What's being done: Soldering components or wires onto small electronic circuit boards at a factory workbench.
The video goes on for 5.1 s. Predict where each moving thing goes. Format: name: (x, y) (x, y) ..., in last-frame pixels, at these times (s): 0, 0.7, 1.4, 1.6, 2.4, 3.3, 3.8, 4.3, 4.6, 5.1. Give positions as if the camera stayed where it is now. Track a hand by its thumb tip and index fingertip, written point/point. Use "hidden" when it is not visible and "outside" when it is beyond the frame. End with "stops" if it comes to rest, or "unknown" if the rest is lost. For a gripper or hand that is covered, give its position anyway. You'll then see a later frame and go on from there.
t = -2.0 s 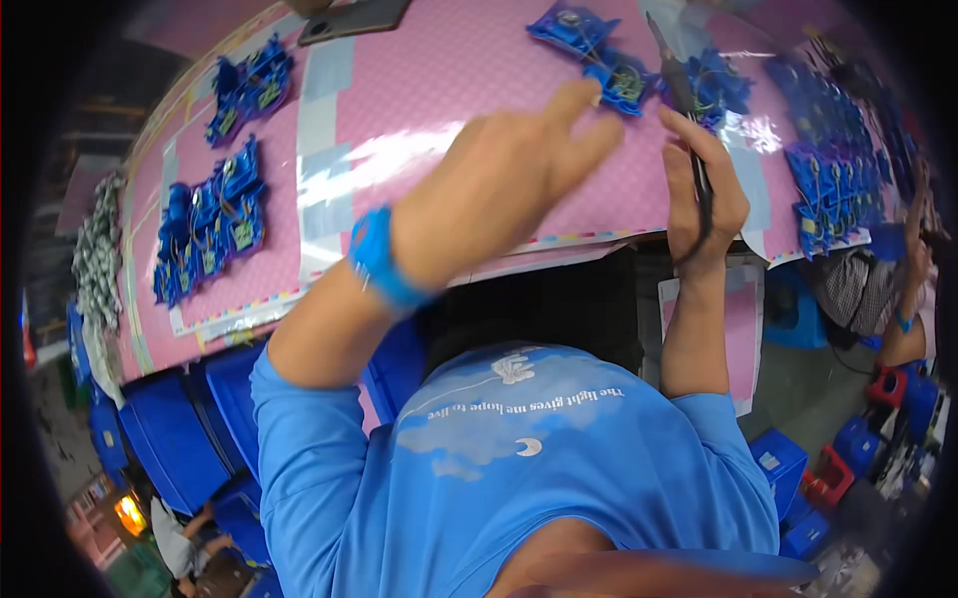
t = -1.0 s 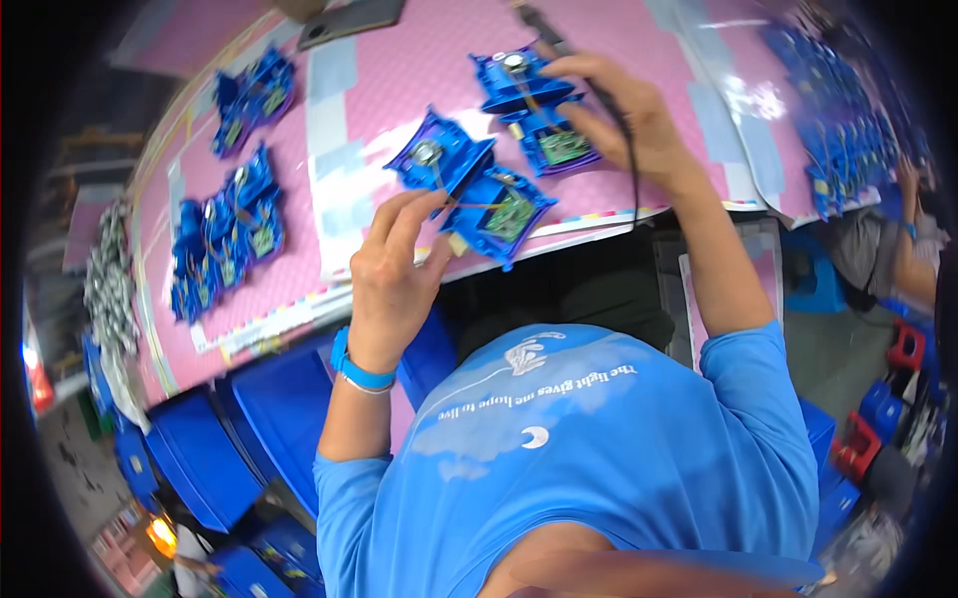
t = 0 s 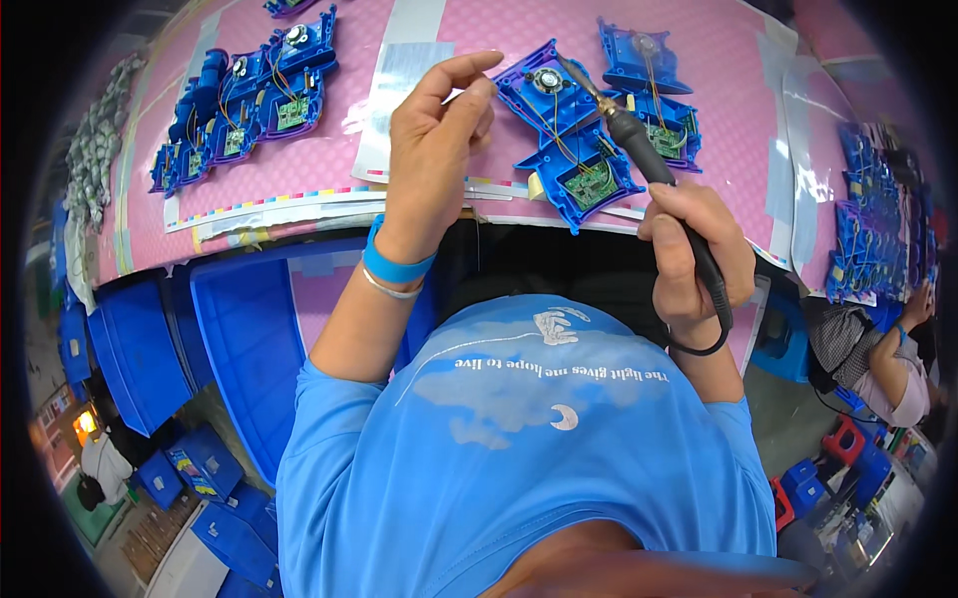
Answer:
black soldering iron: (641, 152) (621, 160) (632, 154) (614, 147) (608, 148) (614, 146) (612, 143) (619, 144) (636, 147) (631, 152)
thin solder wire: hidden hidden hidden hidden hidden (518, 133) (517, 133) (517, 133) (525, 136) (541, 145)
left hand: (491, 90)/(500, 59) (500, 102)/(500, 62) (485, 99)/(483, 63) (482, 102)/(481, 62) (494, 101)/(490, 54) (508, 128)/(511, 113) (505, 128)/(507, 115) (501, 128)/(506, 115) (511, 127)/(524, 109) (525, 135)/(539, 110)
right hand: (665, 215)/(663, 180) (639, 218)/(642, 193) (660, 227)/(660, 197) (654, 202)/(646, 171) (637, 195)/(631, 167) (643, 197)/(640, 170) (648, 194)/(637, 160) (651, 199)/(645, 169) (669, 209)/(664, 181) (661, 209)/(659, 183)

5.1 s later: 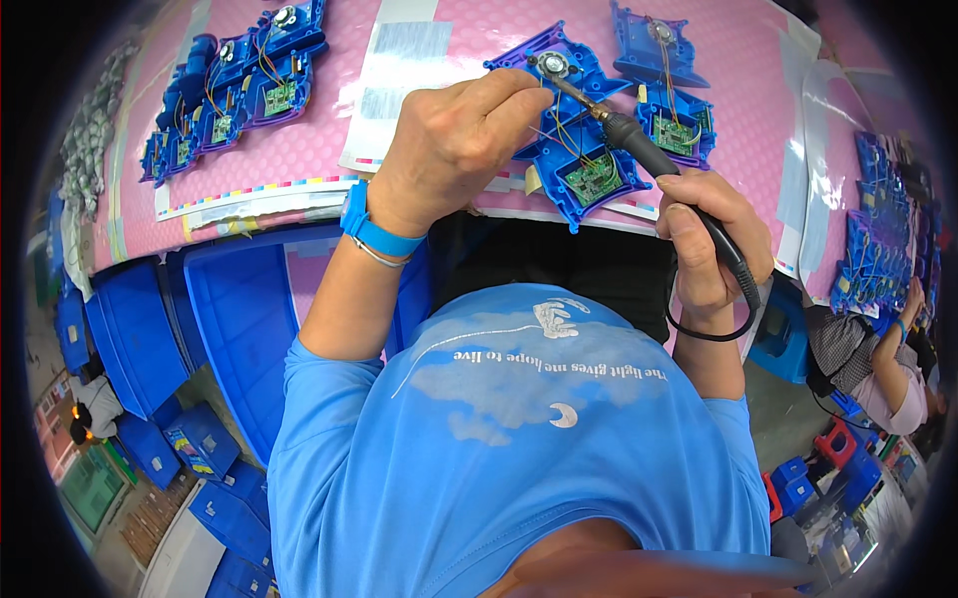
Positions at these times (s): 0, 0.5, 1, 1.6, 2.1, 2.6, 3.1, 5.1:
black soldering iron: (639, 148) (642, 144) (661, 148) (715, 149) (732, 161) (744, 122) (684, 117) (647, 168)
blue toy casing with circuit board: (570, 127) (570, 127) (570, 127) (576, 118) (330, 46) (279, 57) stops
blue toy casing with circuit board: (666, 88) (666, 88) (666, 88) (666, 88) (666, 88) (666, 88) (596, 131) (572, 140)
thin solder wire: (542, 135) (544, 133) (542, 130) hidden hidden (577, 95) hidden (518, 153)
left hand: (525, 122)/(541, 98) (528, 124)/(542, 97) (529, 124)/(542, 97) (522, 133)/(563, 117) (286, 54)/(305, 41) (551, 53)/(577, 43) (560, 173)/(588, 133) (490, 108)/(494, 58)
right hand: (668, 212)/(667, 184) (674, 213)/(673, 184) (693, 217)/(692, 180) (747, 224)/(745, 184) (763, 237)/(762, 199) (719, 157)/(730, 130) (660, 166)/(672, 132) (674, 242)/(674, 205)

